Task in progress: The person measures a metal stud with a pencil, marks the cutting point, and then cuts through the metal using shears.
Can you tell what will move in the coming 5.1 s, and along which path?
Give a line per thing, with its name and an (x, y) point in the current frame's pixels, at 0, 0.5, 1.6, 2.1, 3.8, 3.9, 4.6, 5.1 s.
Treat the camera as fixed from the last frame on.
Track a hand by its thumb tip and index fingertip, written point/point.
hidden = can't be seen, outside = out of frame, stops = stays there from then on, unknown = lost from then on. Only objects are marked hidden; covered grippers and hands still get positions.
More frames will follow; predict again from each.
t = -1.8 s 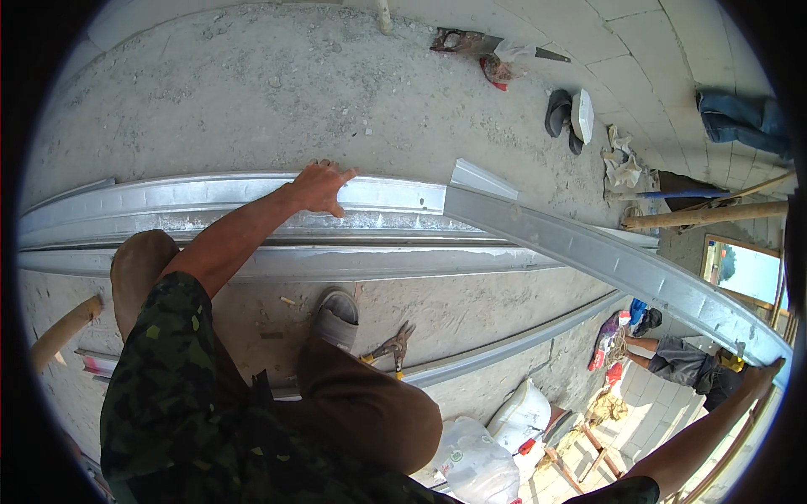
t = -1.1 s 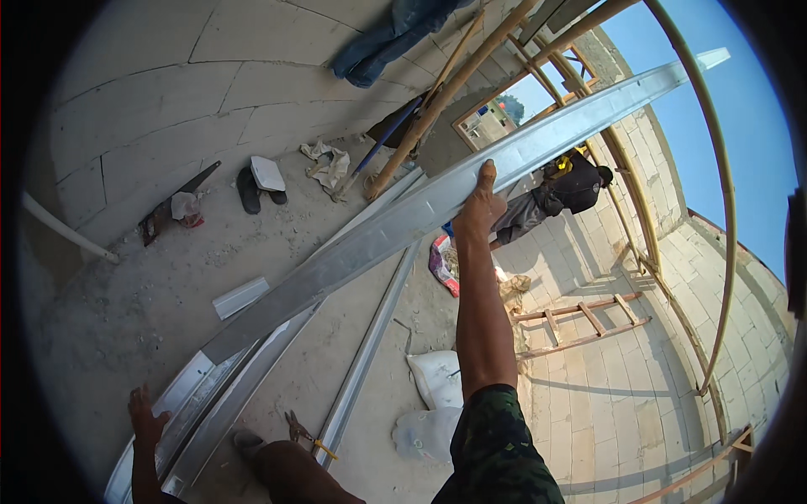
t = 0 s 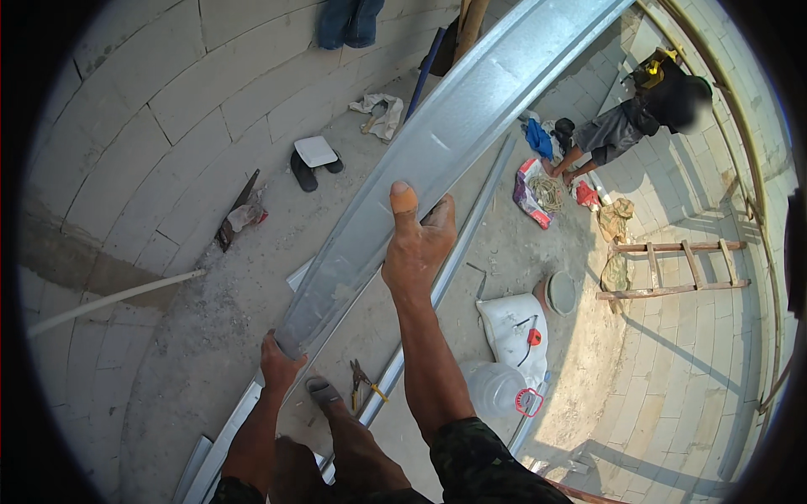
long bent metal stud: (322, 296) (404, 181) (503, 153) (524, 120) (525, 129) (509, 134) (537, 120) (580, 61)
left hand: (301, 355)/(271, 329) (367, 254)/(336, 223) (509, 168)/(488, 145) (504, 157)/(481, 142) unknown
right hand: (399, 184)/(412, 196) (526, 55)/(527, 65) unknown

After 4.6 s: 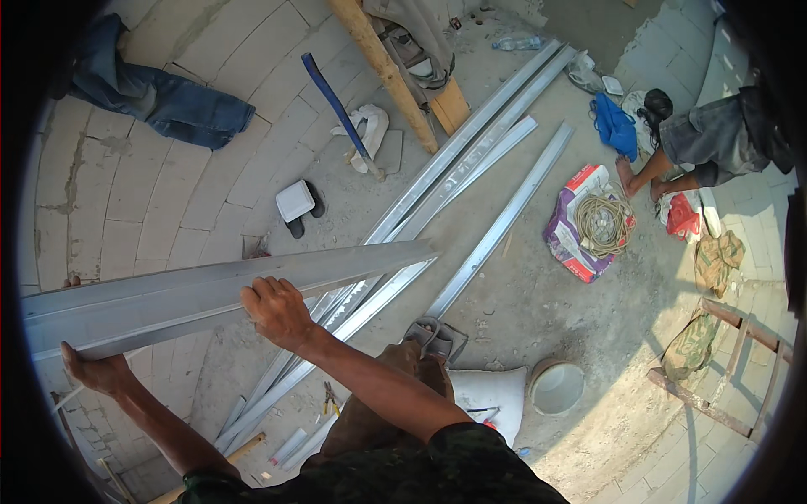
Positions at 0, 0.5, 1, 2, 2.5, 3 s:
long bent metal stud: (322, 268) (220, 180) hidden (560, 47) (612, 84) outside
left hand: (62, 337)/(64, 291) (47, 152)/(85, 87) unknown
right hand: (262, 304)/(257, 300) (313, 243)/(329, 201) unknown

